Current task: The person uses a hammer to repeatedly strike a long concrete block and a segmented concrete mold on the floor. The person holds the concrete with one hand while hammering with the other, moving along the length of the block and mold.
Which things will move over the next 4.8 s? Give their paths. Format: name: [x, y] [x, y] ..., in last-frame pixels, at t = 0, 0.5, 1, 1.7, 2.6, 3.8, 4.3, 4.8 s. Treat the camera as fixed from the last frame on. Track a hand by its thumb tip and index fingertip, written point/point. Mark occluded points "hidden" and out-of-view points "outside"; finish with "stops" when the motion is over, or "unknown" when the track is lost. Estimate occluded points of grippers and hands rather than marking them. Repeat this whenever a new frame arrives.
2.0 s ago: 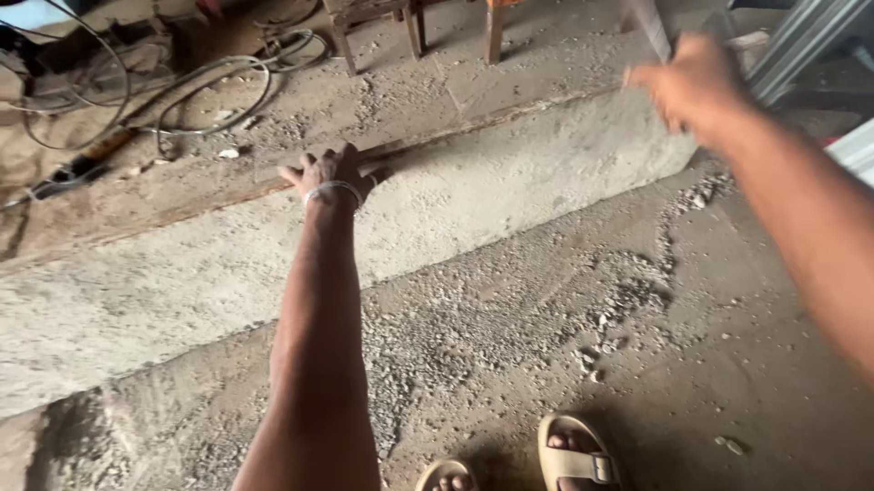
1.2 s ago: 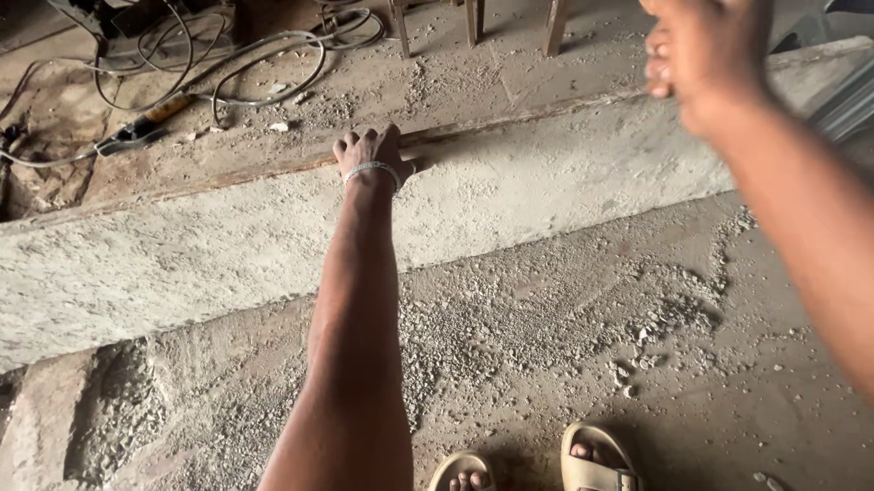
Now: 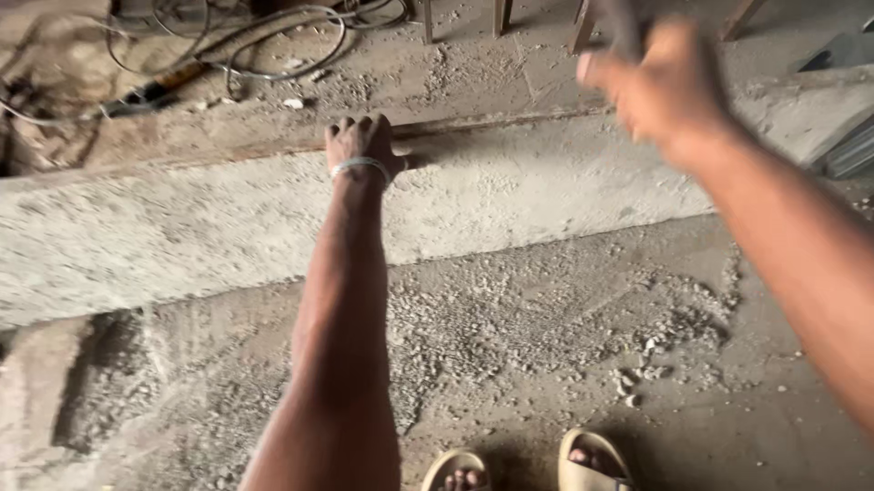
small sledgehammer with metal handle: [624, 22] [515, 131] [568, 44] [632, 78] [744, 82] outside [760, 82] [769, 66]
left hand: [429, 167]/[384, 136] [402, 172]/[377, 141] [402, 177]/[374, 147] [410, 174]/[372, 148] [428, 168]/[368, 153] [436, 168]/[400, 147] stops
right hand: [592, 70]/[622, 68] [548, 196]/[569, 193] [557, 92]/[580, 108] [582, 119]/[593, 132] [750, 131]/[771, 142] [853, 16]/[857, 33] [764, 133]/[796, 135] [766, 126]/[796, 130]

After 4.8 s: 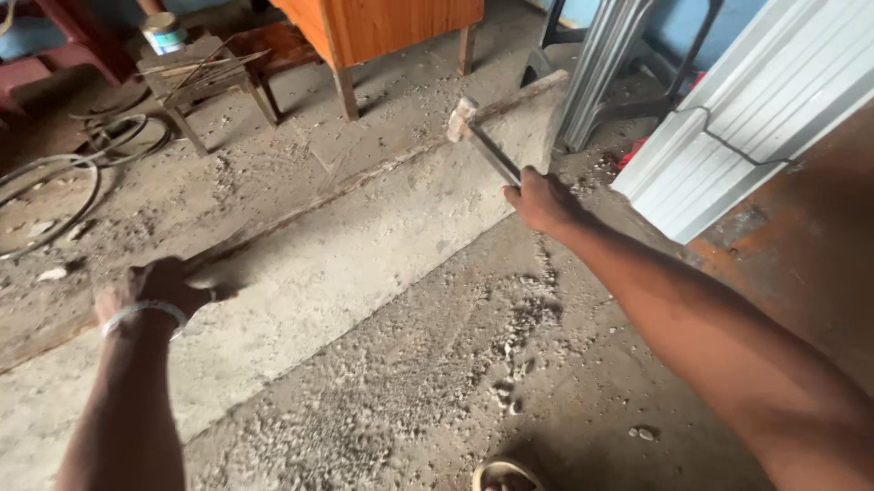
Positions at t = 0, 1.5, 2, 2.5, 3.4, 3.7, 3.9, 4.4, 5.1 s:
small sledgehammer with metal handle: [489, 149] [620, 55] [574, 76] [532, 101] [500, 134] [455, 128] [372, 228] [362, 210] [285, 264]
left hand: [237, 292]/[185, 281] [241, 297]/[186, 299] [234, 306]/[185, 301] [247, 301]/[194, 295] [238, 295]/[184, 286] [238, 311]/[183, 287] [227, 319]/[180, 286] [217, 307]/[171, 267] [199, 317]/[137, 289]
right hand: [505, 191]/[526, 189] [623, 96]/[630, 114] [573, 95]/[588, 111] [555, 117]/[572, 125] [518, 175]/[534, 181] [444, 169]/[461, 165] [404, 266]/[421, 254] [383, 240]/[408, 242] [320, 305]/[349, 304]

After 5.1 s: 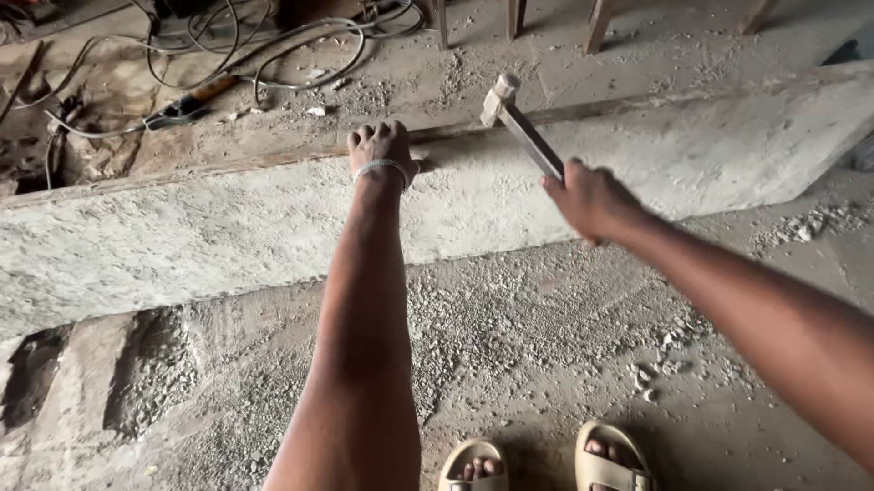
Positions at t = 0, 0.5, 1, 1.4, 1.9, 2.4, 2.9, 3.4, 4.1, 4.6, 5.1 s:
small sledgehammer with metal handle: [529, 136] [530, 137] [548, 130] [611, 110] [707, 80] [688, 155] [686, 219] [624, 284] [557, 220] [514, 228] [501, 224]
left hand: [435, 168]/[398, 130] [429, 173]/[389, 134] [430, 169]/[385, 119] [435, 176]/[390, 118] [438, 171]/[393, 121] [435, 164]/[401, 133] [440, 171]/[404, 141] [442, 171]/[402, 138] [438, 150]/[405, 153] [426, 156]/[407, 147] [431, 154]/[408, 140]
right hand: [549, 185]/[570, 195] [554, 180]/[574, 184] [570, 162]/[581, 176] [737, 41]/[733, 66] [722, 123]/[745, 135] [694, 201]/[709, 213] [744, 157]/[765, 156] [637, 201]/[665, 202] [602, 200]/[609, 195] [549, 211]/[554, 202] [532, 198]/[533, 189]

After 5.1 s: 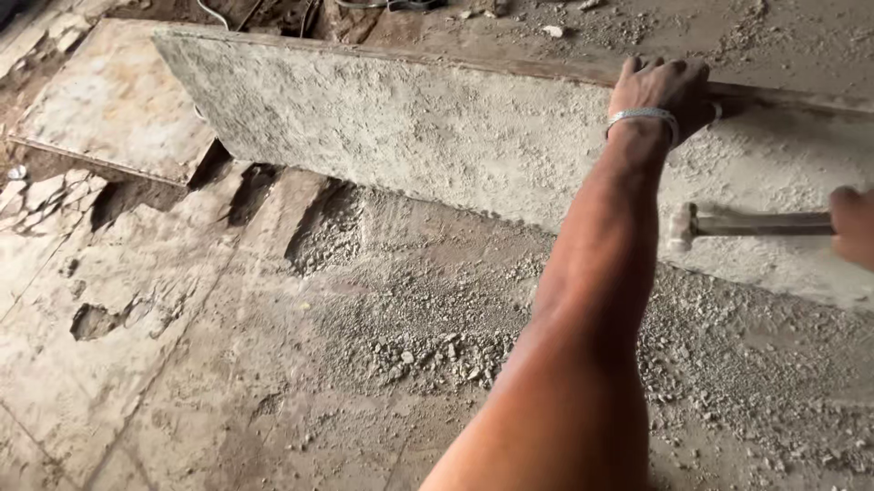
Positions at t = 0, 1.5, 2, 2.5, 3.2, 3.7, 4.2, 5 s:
small sledgehammer with metal handle: [754, 225] outside outside outside outside outside hidden outside
left hand: [727, 107]/[699, 80] [733, 162]/[673, 118] [734, 161]/[687, 106] [756, 156]/[692, 119] [764, 152]/[694, 120] [766, 151]/[688, 121] [762, 146]/[681, 125] [742, 147]/[681, 120]
right hand: [828, 209]/[838, 199] outside outside outside outside outside unknown

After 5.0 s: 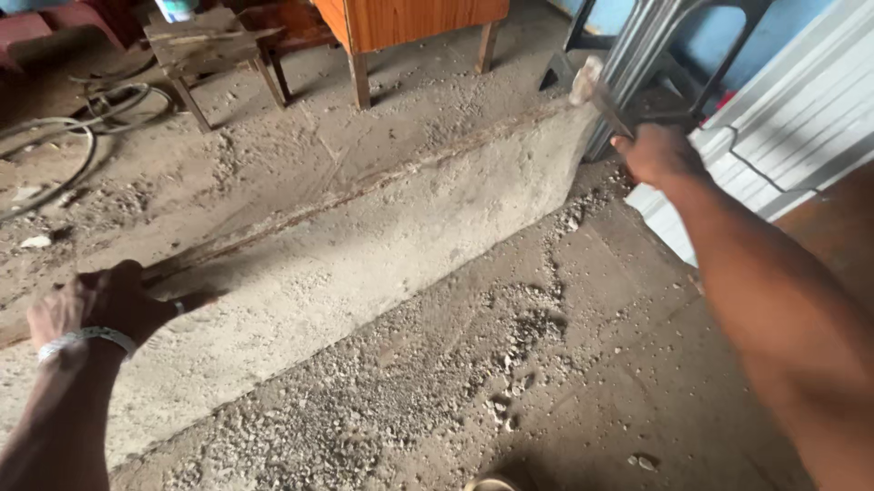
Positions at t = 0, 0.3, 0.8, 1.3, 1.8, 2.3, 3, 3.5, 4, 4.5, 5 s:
small sledgehammer with metal handle: [606, 106] [669, 31] [621, 93] [594, 107] [647, 63] [559, 84] [520, 94] [374, 146] [351, 200] [303, 148] [390, 138]
left hand: [201, 298]/[141, 300] [198, 302]/[134, 302] [184, 307]/[118, 305] [189, 305]/[116, 304] [209, 299]/[134, 303] [212, 301]/[139, 304] [209, 312]/[143, 286] [207, 315]/[140, 292] [201, 318]/[133, 282] [182, 320]/[133, 285] [180, 316]/[141, 287]
right hand: [617, 125]/[643, 137] [657, 58]/[671, 75] [628, 125]/[639, 133] [610, 131]/[631, 130] [645, 58]/[626, 86] [547, 122]/[559, 136] [482, 133]/[499, 157] [431, 216]/[463, 211] [401, 256]/[421, 242] [357, 226]/[385, 235] [354, 196]/[385, 214]

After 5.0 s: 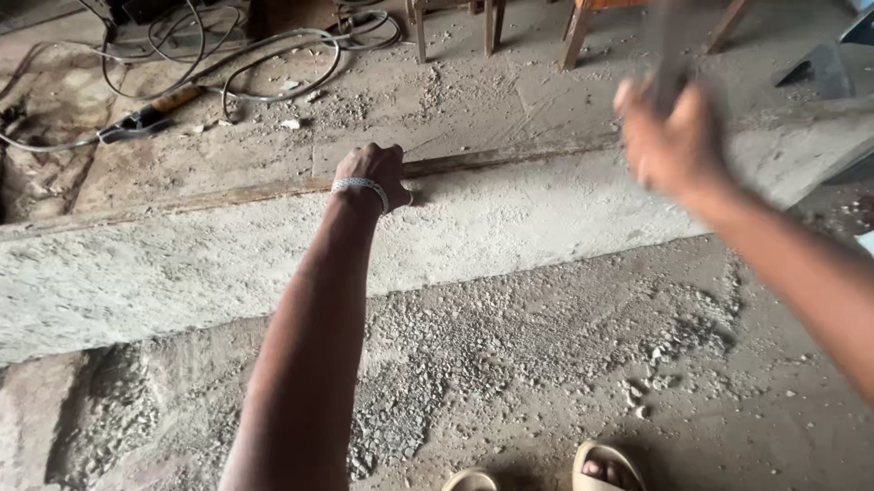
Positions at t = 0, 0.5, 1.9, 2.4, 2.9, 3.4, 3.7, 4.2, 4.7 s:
small sledgehammer with metal handle: [669, 52] [551, 162] [572, 127] [568, 155] [564, 151] [544, 152] [541, 143] [545, 147] [738, 65]
left hand: [416, 196]/[394, 169] [402, 201]/[390, 171] [401, 206]/[373, 175] [407, 192]/[373, 176] [414, 203]/[376, 168] [394, 199]/[350, 167] [395, 200]/[349, 167] [401, 203]/[356, 169] [412, 197]/[369, 163]
right hand: [613, 105]/[631, 130] [589, 213]/[605, 204] [600, 178]/[619, 179] [595, 212]/[611, 204] [588, 212]/[602, 214] [560, 205]/[573, 213] [563, 203]/[579, 208] [567, 206]/[577, 218] [688, 124]/[702, 135]

